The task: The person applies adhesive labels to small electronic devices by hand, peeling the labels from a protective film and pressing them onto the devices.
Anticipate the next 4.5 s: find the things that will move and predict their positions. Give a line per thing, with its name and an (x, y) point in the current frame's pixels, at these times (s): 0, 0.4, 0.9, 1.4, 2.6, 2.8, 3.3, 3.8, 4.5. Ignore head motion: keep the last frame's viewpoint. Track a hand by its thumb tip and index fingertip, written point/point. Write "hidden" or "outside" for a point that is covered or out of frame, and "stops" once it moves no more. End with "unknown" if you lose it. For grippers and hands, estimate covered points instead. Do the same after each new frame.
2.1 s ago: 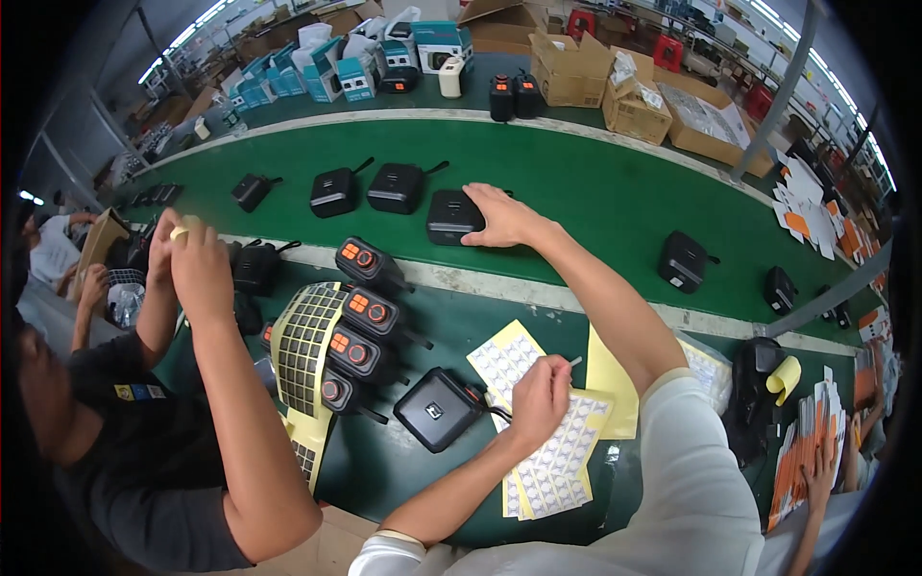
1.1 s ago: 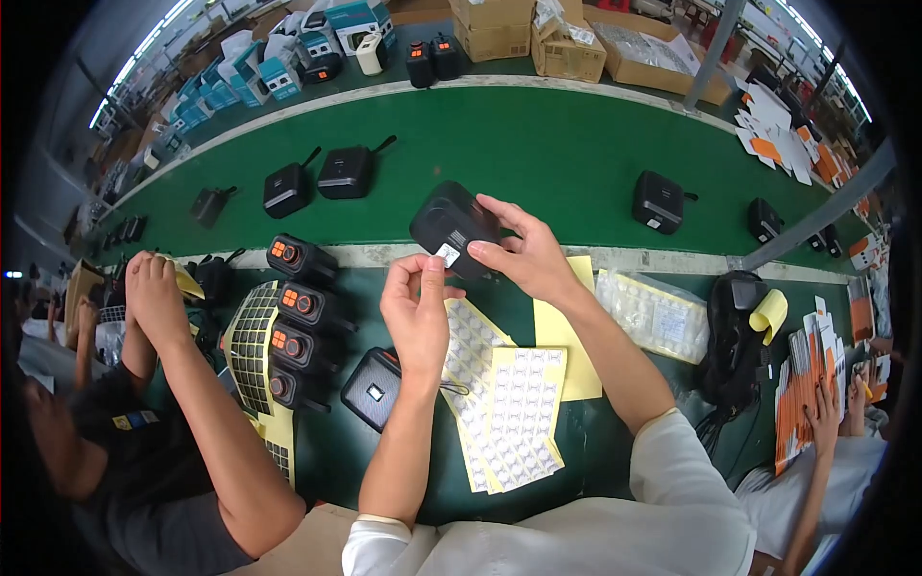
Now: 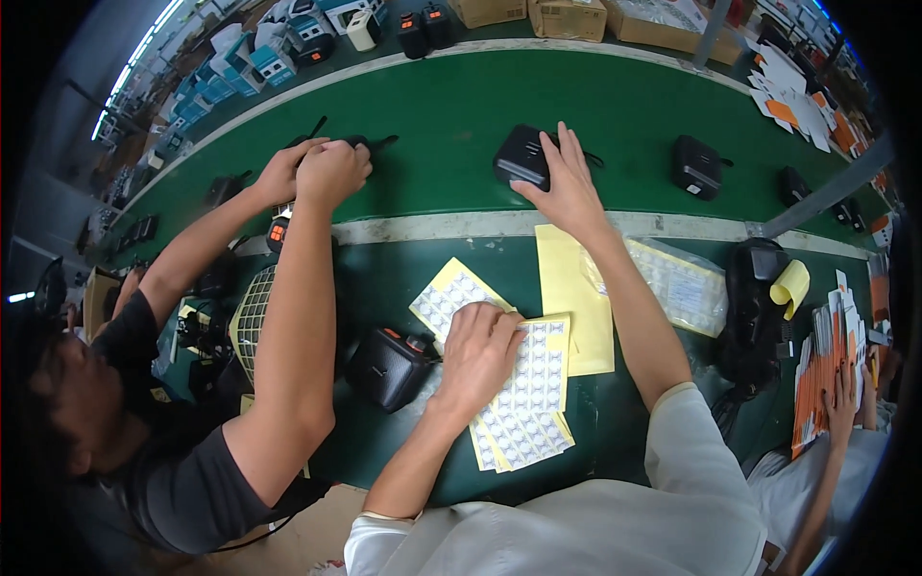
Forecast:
black portable speaker: (526, 158) (533, 153) (550, 166) stops
black portable speaker: (340, 151) (340, 151) (340, 151) (340, 151) (340, 151) (437, 161) (474, 162) (448, 200) (523, 162)
small white label: (508, 184) (524, 177) (542, 191) stops
small white label: hidden hidden (509, 308) (474, 292) (484, 294) (497, 305) (416, 253) (410, 230) (513, 190)
left hand: (518, 335)/(515, 319) (522, 332)/(523, 317) (504, 317)/(502, 315) (471, 286)/(475, 287) (489, 299)/(496, 301) (505, 307)/(507, 308) (432, 250)/(447, 249) (425, 234)/(428, 237) (505, 304)/(499, 297)
right hand: (521, 184)/(547, 134) (533, 179)/(561, 131) (504, 239)/(501, 230) (486, 275)/(491, 266) (487, 215)/(492, 206) (436, 181)/(432, 126) (459, 172)/(470, 135) (451, 211)/(455, 164) (526, 184)/(538, 130)

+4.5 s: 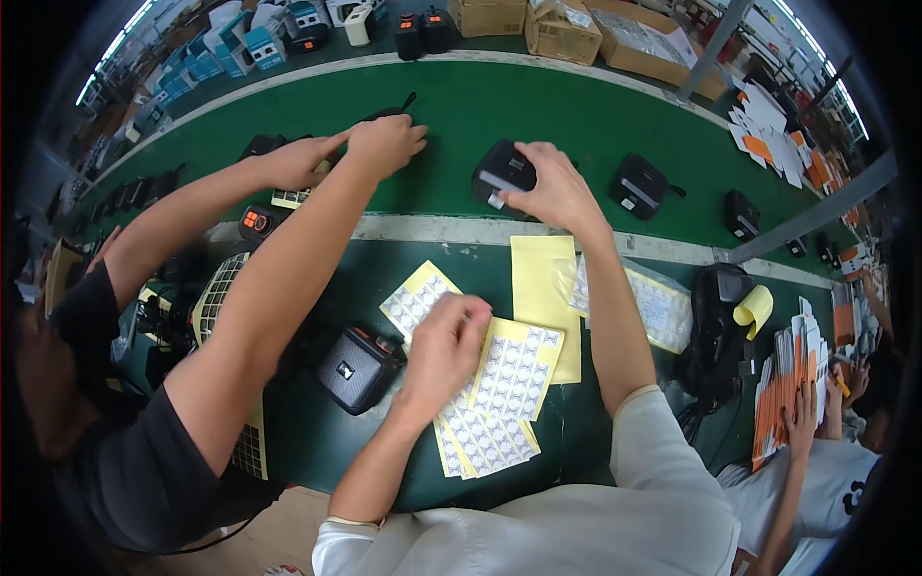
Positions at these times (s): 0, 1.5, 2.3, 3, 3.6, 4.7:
black portable speaker: (504, 174) (676, 195) stops
black portable speaker: (302, 149) (302, 149) (302, 149) (302, 149) (302, 149) (392, 210)
small white label: hidden hidden (442, 294) (434, 299) hidden (384, 236)
left hand: (480, 311)/(473, 304) (512, 330)/(511, 323) (446, 297)/(454, 288) (437, 299)/(445, 294) (418, 290)/(428, 291) (385, 234)/(391, 236)
right hand: (506, 197)/(522, 145) (473, 263)/(475, 254) (461, 296)/(470, 282) (444, 285)/(453, 279) (443, 243)/(445, 223) (425, 226)/(442, 177)

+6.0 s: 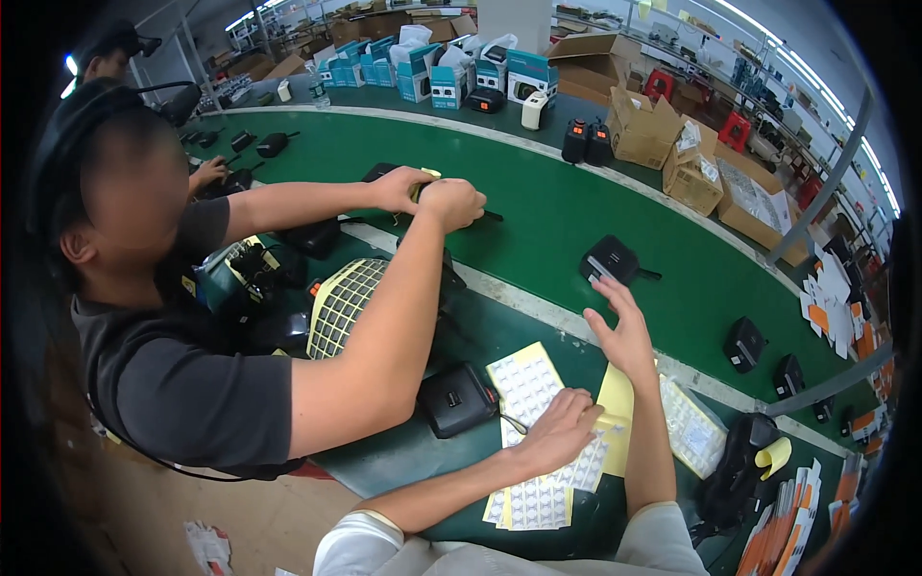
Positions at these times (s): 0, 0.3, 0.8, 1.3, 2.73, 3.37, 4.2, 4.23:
black portable speaker: hidden hidden hidden hidden (516, 248) (563, 281) (575, 257) (578, 253)
yellow sheet of white labels: (588, 449) (576, 383) (570, 395) (567, 406) stops
small white label: hidden hidden hidden hidden hidden (567, 292) (564, 265) (566, 262)
left hand: (592, 433)/(597, 408) (557, 376)/(554, 371) (543, 368)/(541, 352) (556, 366)/(559, 360) (555, 369)/(557, 369) (538, 300)/(537, 303) (531, 324)/(519, 307) (547, 344)/(535, 321)
right hand: (590, 313)/(597, 285) (577, 373)/(569, 348) (558, 371)/(575, 370) (562, 379)/(582, 376) (517, 271)/(534, 223) (562, 304)/(578, 271) (575, 280)/(595, 244) (577, 273)/(597, 236)

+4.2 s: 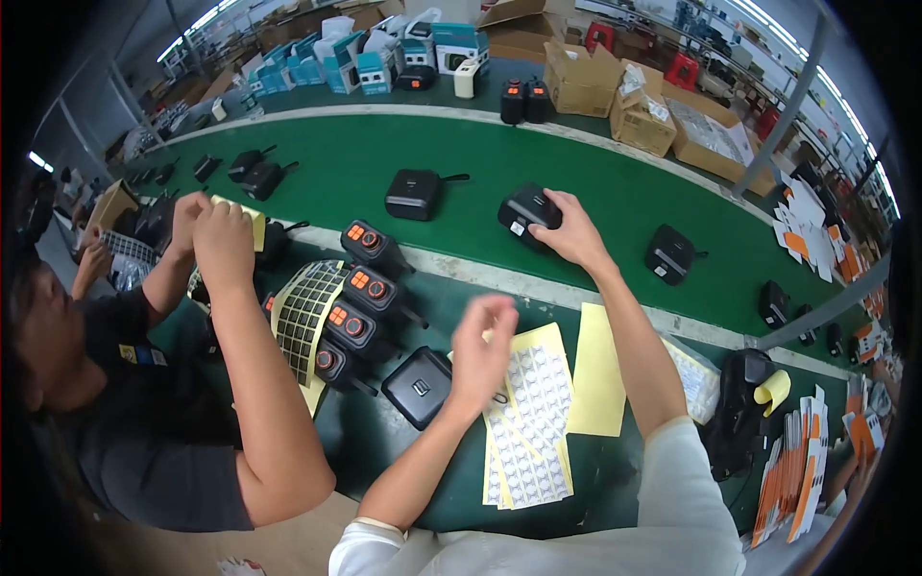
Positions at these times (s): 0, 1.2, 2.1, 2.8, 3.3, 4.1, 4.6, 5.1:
black portable speaker: (529, 216) (690, 262) stops
black portable speaker: (413, 193) (413, 193) (413, 193) (413, 193) (413, 193) (413, 193) (465, 210) (511, 238)
yellow sheet of white labels: (536, 383) (532, 351) (527, 331) (523, 340) (524, 343) (536, 395) stops
small white label: (517, 228) (606, 252) stops
left hand: (512, 315)/(496, 294) (497, 324)/(493, 330) (486, 320)/(478, 306) (482, 322)/(475, 311) (487, 320)/(483, 316) (526, 327)/(522, 324) (470, 294)/(469, 291) (427, 245)/(430, 247)
right hand: (534, 236)/(550, 195) (530, 320)/(535, 318) (529, 316)/(536, 315) (521, 318)/(526, 306) (532, 316)/(539, 306) (464, 230)/(477, 181) (484, 218)/(506, 182) (517, 258)/(523, 228)

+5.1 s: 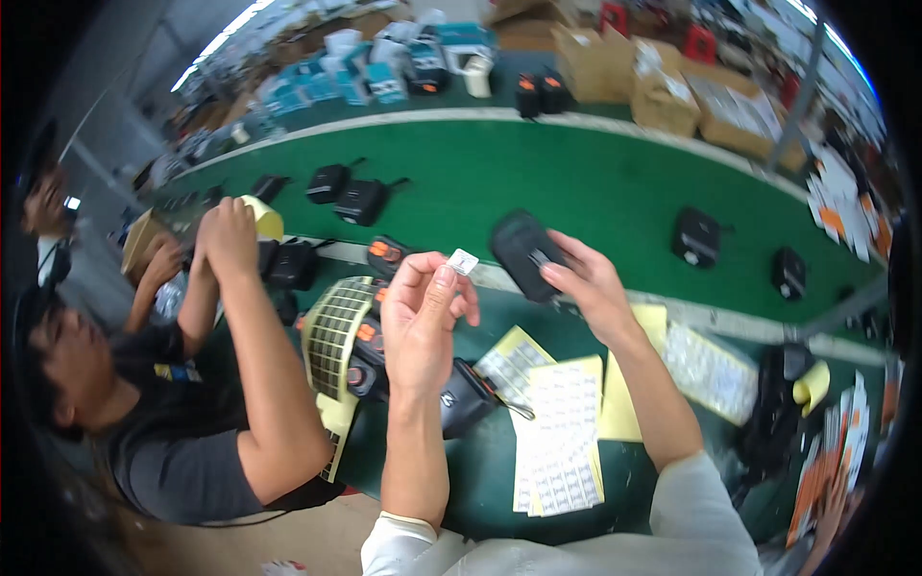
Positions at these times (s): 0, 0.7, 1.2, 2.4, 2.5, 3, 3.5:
black portable speaker: (527, 255) (589, 240) (588, 241) (612, 261) stops
yellow sheet of white labels: (565, 408) (565, 408) (565, 408) (578, 370) (563, 371) (544, 361) (544, 361)
small white label: (462, 262) (555, 266) (567, 259) (599, 281) stops
small white label: hidden hidden hidden hidden hidden (624, 438) (608, 407)
left hand: (443, 267)/(447, 268) (513, 270)/(509, 275) (493, 281)/(485, 272) (559, 360)/(557, 357) (566, 380)/(565, 377) (602, 442)/(602, 441) (598, 413)/(595, 410)
right hand: (543, 268)/(551, 232) (540, 278)/(564, 237) (573, 260)/(602, 214) (568, 350)/(569, 340) (570, 358)/(570, 343) (507, 416)/(472, 353) (541, 255)/(546, 243)

